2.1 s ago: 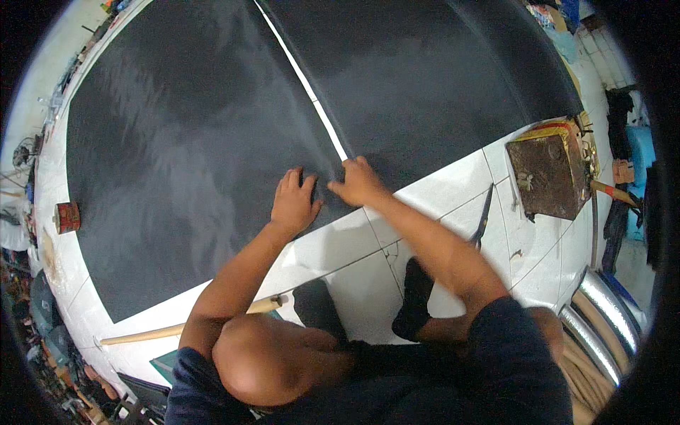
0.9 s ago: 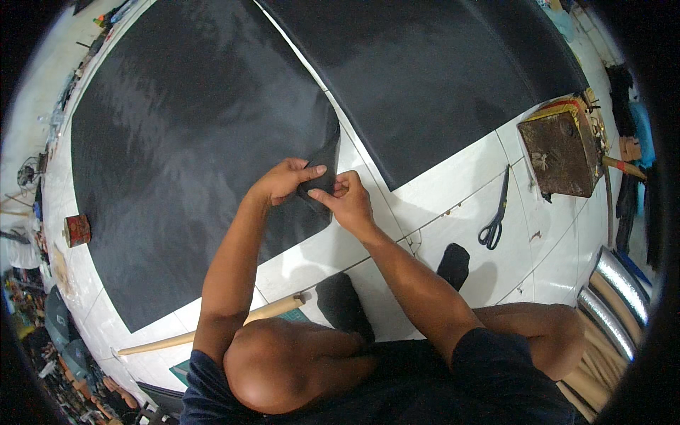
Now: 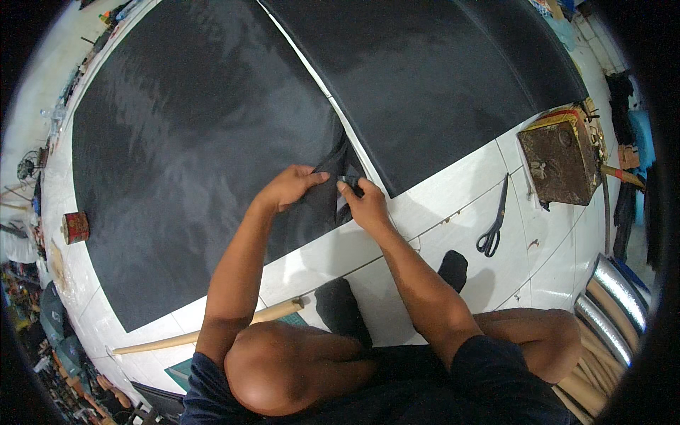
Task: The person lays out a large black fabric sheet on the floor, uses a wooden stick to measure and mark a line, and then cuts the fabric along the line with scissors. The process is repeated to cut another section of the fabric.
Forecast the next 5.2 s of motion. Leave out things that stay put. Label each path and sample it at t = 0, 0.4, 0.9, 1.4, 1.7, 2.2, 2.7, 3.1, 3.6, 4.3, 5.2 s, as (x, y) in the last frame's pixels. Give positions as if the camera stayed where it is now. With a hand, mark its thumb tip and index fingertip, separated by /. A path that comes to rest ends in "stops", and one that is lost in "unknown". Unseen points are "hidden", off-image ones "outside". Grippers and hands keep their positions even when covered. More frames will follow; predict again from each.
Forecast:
right hand: (337, 185)/(355, 182) (327, 195)/(346, 193) (325, 194)/(344, 194) (326, 194)/(345, 185) (337, 193)/(351, 195) (332, 196)/(348, 195) (328, 196)/(347, 192) (334, 190)/(353, 182) (340, 188)/(355, 185) (326, 196)/(344, 186) (343, 188)/(358, 177)

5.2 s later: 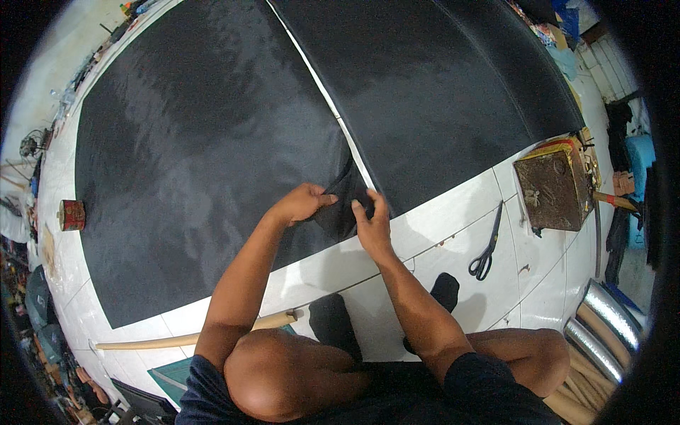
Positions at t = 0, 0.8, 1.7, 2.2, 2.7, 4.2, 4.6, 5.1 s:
cut black fabric pieces: (208, 159) (208, 160) (207, 160) (207, 161) (208, 161) (185, 141) stops
long black fabric sheet: (430, 96) (430, 96) (430, 96) (430, 96) (430, 96) outside outside hidden
left hand: (335, 200)/(327, 210) (337, 202)/(325, 213) (337, 199)/(324, 212) (336, 199)/(325, 211) (336, 200)/(323, 213) (353, 170)/(348, 156) outside outside
right hand: (347, 206)/(361, 196) (333, 215)/(347, 210) (340, 209)/(353, 204) (339, 212)/(360, 196) (344, 208)/(360, 196) (478, 81)/(473, 91) (544, 28)/(536, 42) unknown

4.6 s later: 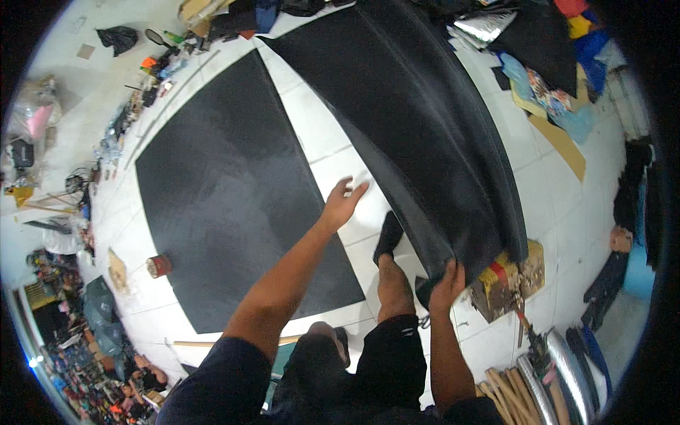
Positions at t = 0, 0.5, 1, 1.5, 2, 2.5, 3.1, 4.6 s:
long black fabric sheet: (414, 133) (376, 70) (294, 103) (167, 186) (108, 229) (91, 259) (107, 294) (158, 244)
left hand: (362, 186)/(345, 182) (302, 91)/(301, 98) (220, 141)/(223, 143) (146, 184)/(153, 182) (108, 194)/(110, 195) (91, 218)/(92, 217) (85, 244)/(86, 239) (150, 183)/(151, 177)
right hand: (453, 261)/(448, 260) (447, 349)/(452, 337) (346, 377)/(357, 381) (244, 369)/(250, 369) (166, 336)/(167, 337) (135, 340)/(136, 340) (127, 336)/(128, 337) (194, 328)/(197, 330)

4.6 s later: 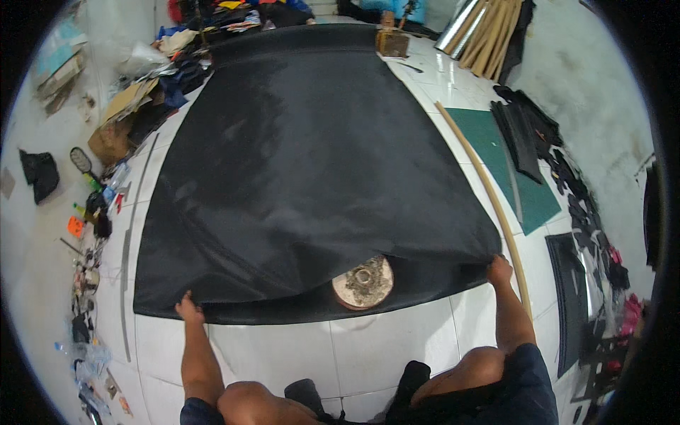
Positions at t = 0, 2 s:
long black fabric sheet: (308, 159) (340, 206)
left hand: (191, 293)/(185, 296) (209, 308)/(209, 308)
right hand: (492, 264)/(494, 260) (438, 321)/(446, 319)

